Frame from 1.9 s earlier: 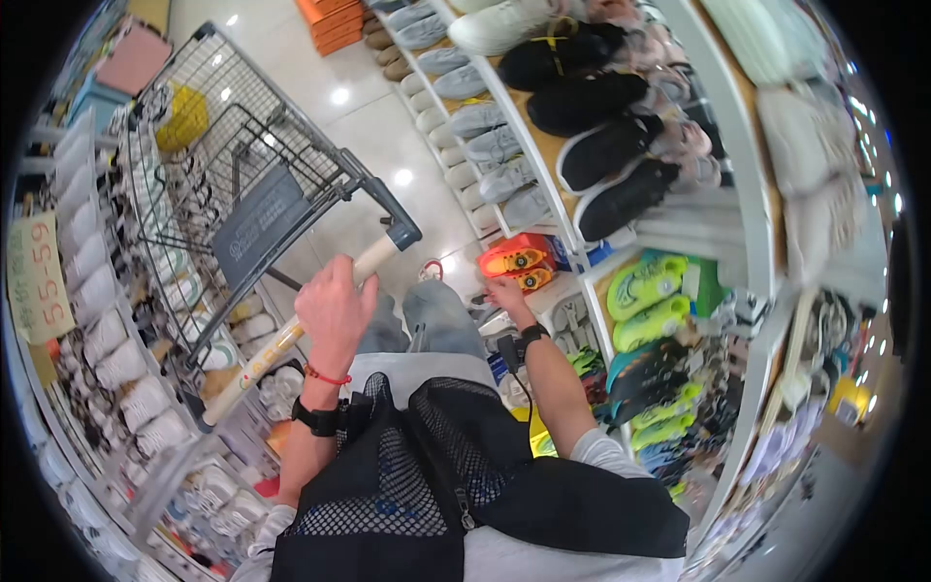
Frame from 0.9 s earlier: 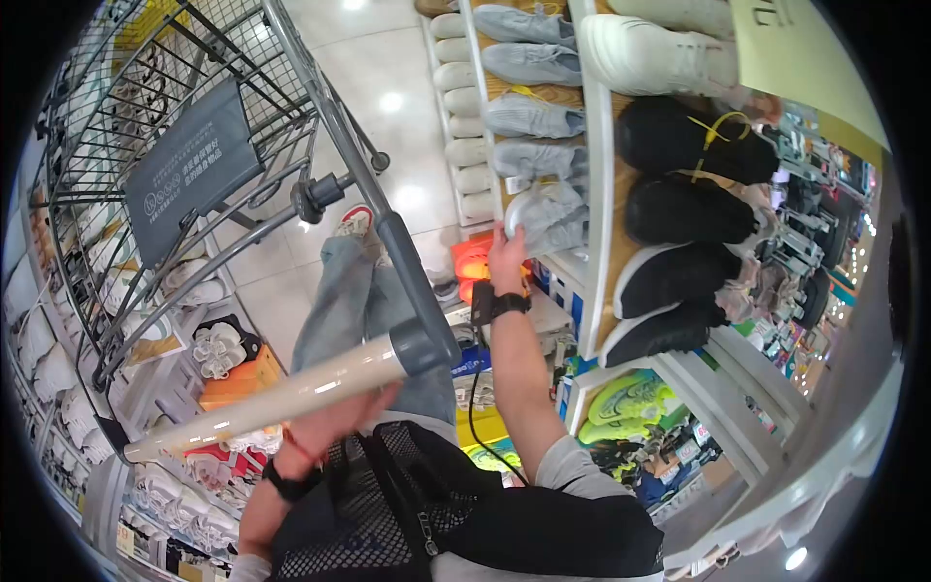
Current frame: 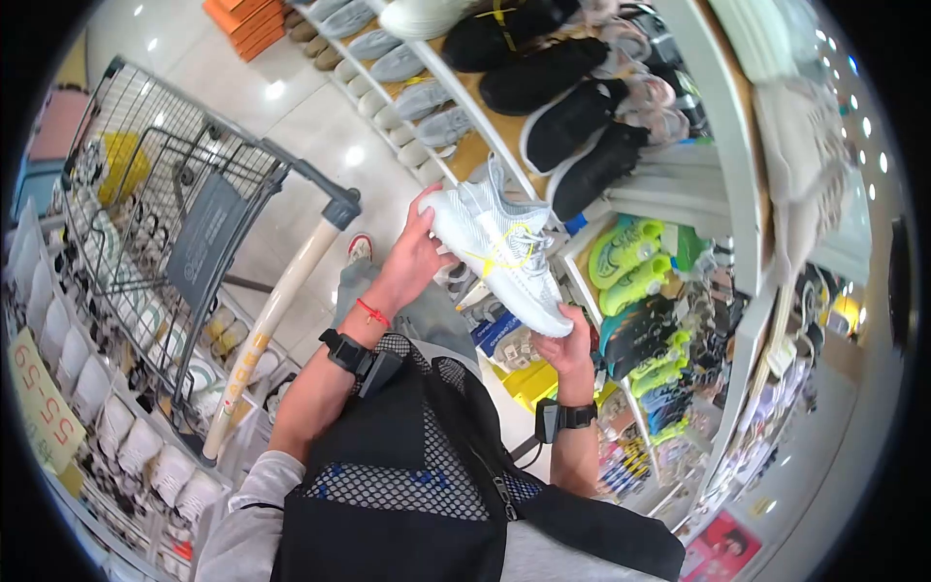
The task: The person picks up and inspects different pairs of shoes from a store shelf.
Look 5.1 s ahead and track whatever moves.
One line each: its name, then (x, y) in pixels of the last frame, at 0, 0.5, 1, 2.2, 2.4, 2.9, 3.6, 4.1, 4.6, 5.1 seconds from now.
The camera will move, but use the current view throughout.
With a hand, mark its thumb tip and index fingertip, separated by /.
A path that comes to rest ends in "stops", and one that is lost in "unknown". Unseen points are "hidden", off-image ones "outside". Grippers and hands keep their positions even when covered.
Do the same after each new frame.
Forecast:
light gray knit sneaker with yellow tag: (496, 247) (584, 250) (609, 262) (616, 265) (630, 296) (635, 318) (676, 344) (649, 315) (647, 311) (644, 335)
left hand: (427, 206)/(440, 192) (512, 224)/(476, 177) (482, 193)/(479, 161) (520, 244)/(471, 157) (520, 280)/(490, 180) (520, 311)/(514, 218) (503, 295)/(507, 186) (512, 245)/(519, 170) (506, 238)/(519, 179) (530, 311)/(493, 173)
right hand: (562, 308)/(536, 310) (616, 307)/(648, 283) (611, 288)/(684, 291) (625, 315)/(660, 278) (637, 345)/(682, 297) (607, 332)/(653, 319) (661, 345)/(681, 300) (642, 326)/(663, 300) (635, 348)/(666, 313) (662, 377)/(689, 318)

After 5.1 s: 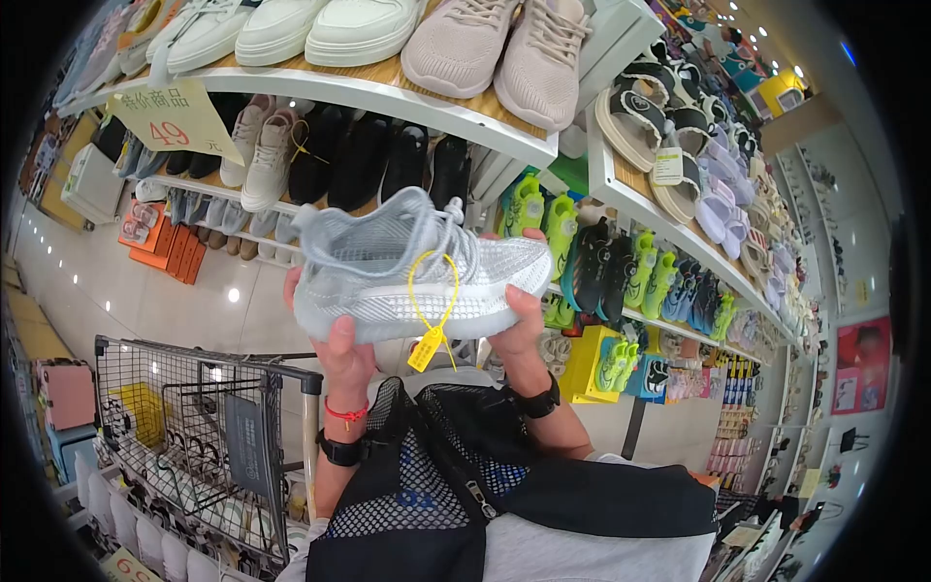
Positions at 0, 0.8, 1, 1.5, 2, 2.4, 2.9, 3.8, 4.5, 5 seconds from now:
light gray knit sneaker with yellow tag: (419, 276) (438, 288) (441, 289) (426, 256) (411, 280) (403, 284) (389, 291) (382, 307) (419, 316) (397, 318)
left hand: (341, 321)/(302, 270) (320, 299)/(353, 289) (320, 288)/(360, 286) (333, 303)/(340, 264) (343, 322)/(303, 261) (317, 318)/(300, 265) (373, 336)/(343, 271) (365, 297)/(344, 251) (399, 305)/(406, 262) (373, 318)/(379, 270)
right hand: (515, 285)/(524, 226) (569, 280)/(541, 255) (571, 248)/(530, 241) (575, 246)/(549, 215) (519, 268)/(526, 214) (506, 269)/(510, 243) (494, 268)/(493, 267) (421, 364)/(425, 335) (435, 302)/(425, 306) (417, 348)/(441, 344)

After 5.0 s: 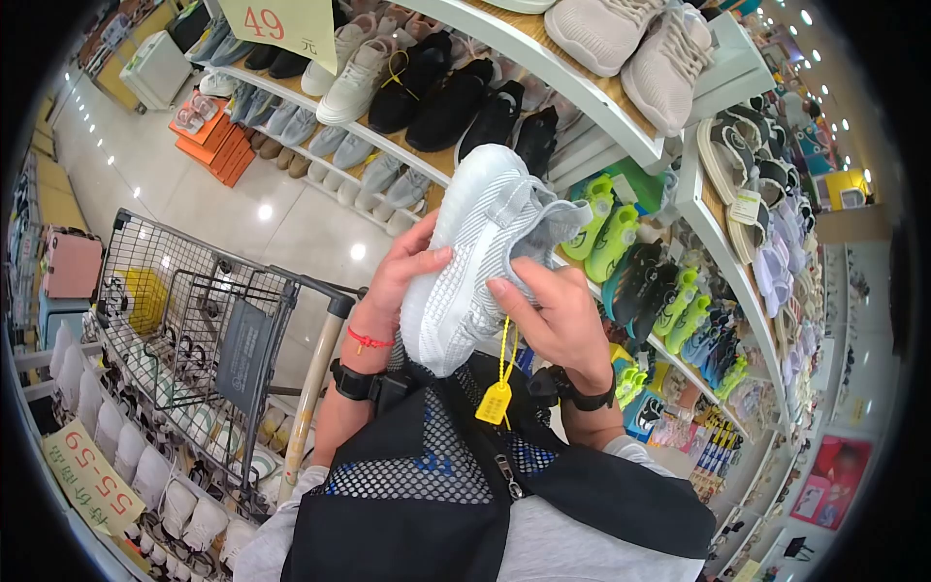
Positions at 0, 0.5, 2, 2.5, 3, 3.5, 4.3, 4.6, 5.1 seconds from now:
light gray knit sneaker with yellow tag: (474, 256) (466, 244) (443, 218) (480, 257) (492, 258) (472, 269) (469, 223) (466, 224) (456, 224)
left hand: (447, 250)/(462, 207) (412, 269)/(441, 215) (474, 252)/(442, 207) (444, 283)/(428, 197) (438, 259)/(451, 202) (377, 257)/(413, 238) (349, 215)/(393, 198) (352, 215)/(396, 203) (378, 205)/(411, 185)
right hand: (494, 290)/(517, 294) (540, 306)/(555, 297) (538, 258)/(506, 236) (552, 226)/(524, 215) (567, 210)/(527, 204) (591, 201)/(557, 197) (612, 216)/(565, 174) (539, 276)/(565, 189) (469, 305)/(538, 215)

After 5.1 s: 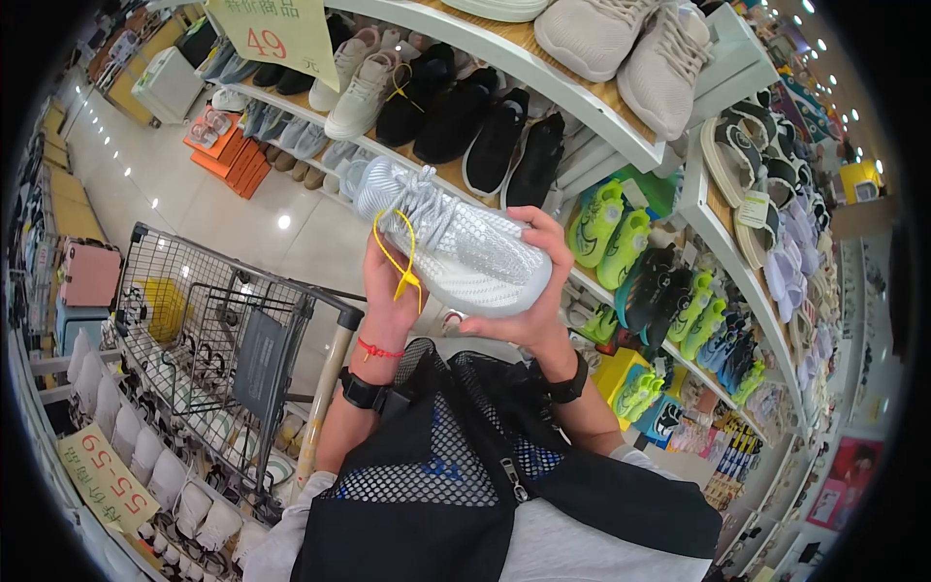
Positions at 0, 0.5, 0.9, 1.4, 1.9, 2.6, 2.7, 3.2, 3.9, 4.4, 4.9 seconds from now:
light gray knit sneaker with yellow tag: (451, 240) (418, 219) (421, 220) (435, 258) (451, 270) (459, 278) (460, 276) (448, 255) (466, 263) stops
left hand: (379, 222)/(410, 202) (383, 235)/(408, 207) (377, 225)/(419, 200) (390, 230)/(442, 220) (409, 255)/(447, 248) (411, 246)/(464, 252) (404, 239)/(457, 239) (370, 246)/(393, 210) (373, 241)/(405, 219) (420, 272)/(404, 231) (411, 263)/(403, 232)
right hand: (463, 321)/(528, 230) (475, 271)/(484, 249) (474, 270)/(482, 272) (487, 256)/(500, 210) (496, 247)/(480, 246) (504, 241)/(489, 238) (507, 237)/(493, 233) (507, 242)/(507, 235) (537, 243)/(531, 224) (550, 240)/(543, 222) (550, 241)/(544, 218)

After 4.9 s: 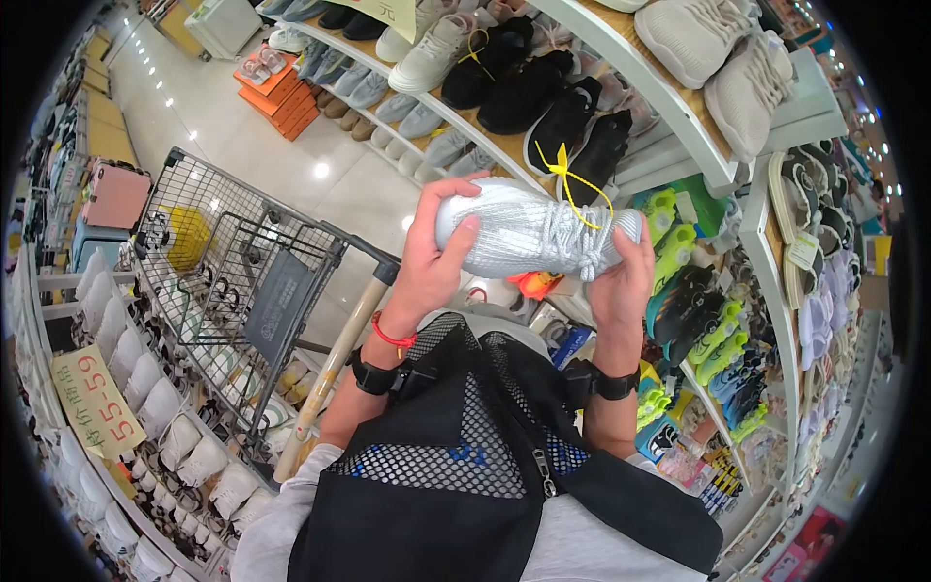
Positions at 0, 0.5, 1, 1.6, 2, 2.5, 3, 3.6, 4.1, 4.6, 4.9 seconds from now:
light gray knit sneaker with yellow tag: (535, 231) (504, 218) (529, 223) (537, 197) (519, 185) (507, 185) (494, 190) (498, 192) (500, 186) (510, 183) (507, 194)
left hand: (474, 223)/(473, 189) (430, 198)/(443, 179) (407, 182)/(449, 181) (419, 181)/(462, 184) (436, 188)/(412, 155) (425, 183)/(418, 166) (462, 202)/(380, 148) (473, 222)/(388, 156) (433, 198)/(374, 151) (424, 198)/(398, 161) (451, 221)/(399, 162)
right hand: (617, 231)/(614, 208) (629, 227)/(632, 208) (649, 268)/(616, 213) (621, 243)/(642, 204) (606, 215)/(599, 197) (598, 209)/(585, 197) (570, 231)/(589, 200) (545, 248)/(591, 200) (551, 255)/(605, 203) (618, 245)/(626, 202) (587, 241)/(620, 204)

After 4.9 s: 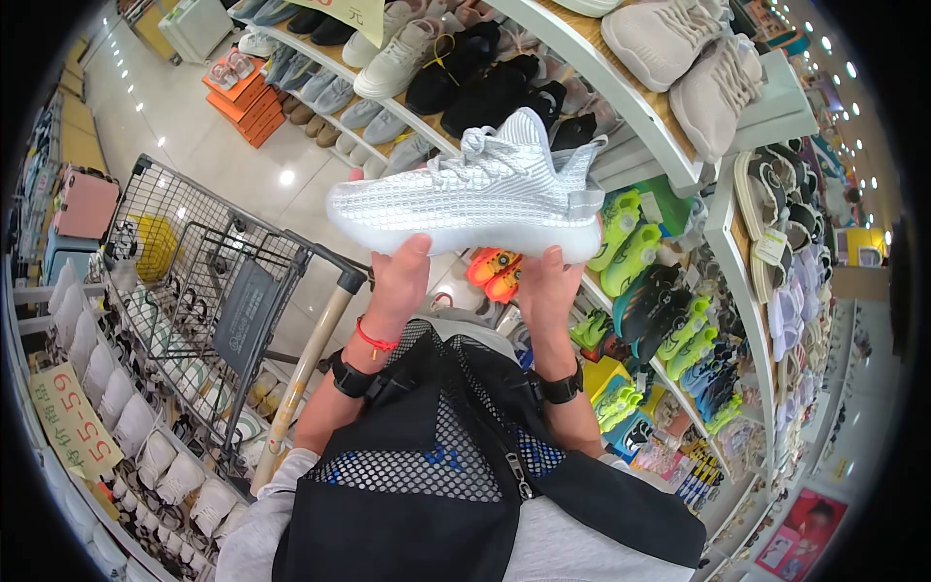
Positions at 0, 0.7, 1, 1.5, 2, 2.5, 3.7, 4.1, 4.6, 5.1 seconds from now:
light gray knit sneaker with yellow tag: (470, 201) (455, 195) (461, 217) (478, 211) (482, 202) (472, 230) (466, 230) (470, 231) (471, 229) (428, 202)
left hand: (414, 229)/(363, 171) (392, 208)/(370, 164) (401, 256)/(361, 160) (402, 239)/(379, 183) (411, 224)/(370, 170) (391, 198)/(387, 185) (402, 226)/(392, 177) (406, 221)/(391, 170) (404, 222)/(376, 165) (415, 138)/(373, 81)
right hand: (551, 245)/(584, 207) (557, 249)/(562, 207) (543, 292)/(541, 230) (576, 267)/(560, 222) (593, 245)/(572, 213) (588, 228)/(573, 228) (544, 247)/(562, 226) (549, 247)/(569, 229) (560, 251)/(589, 237) (469, 312)/(480, 285)

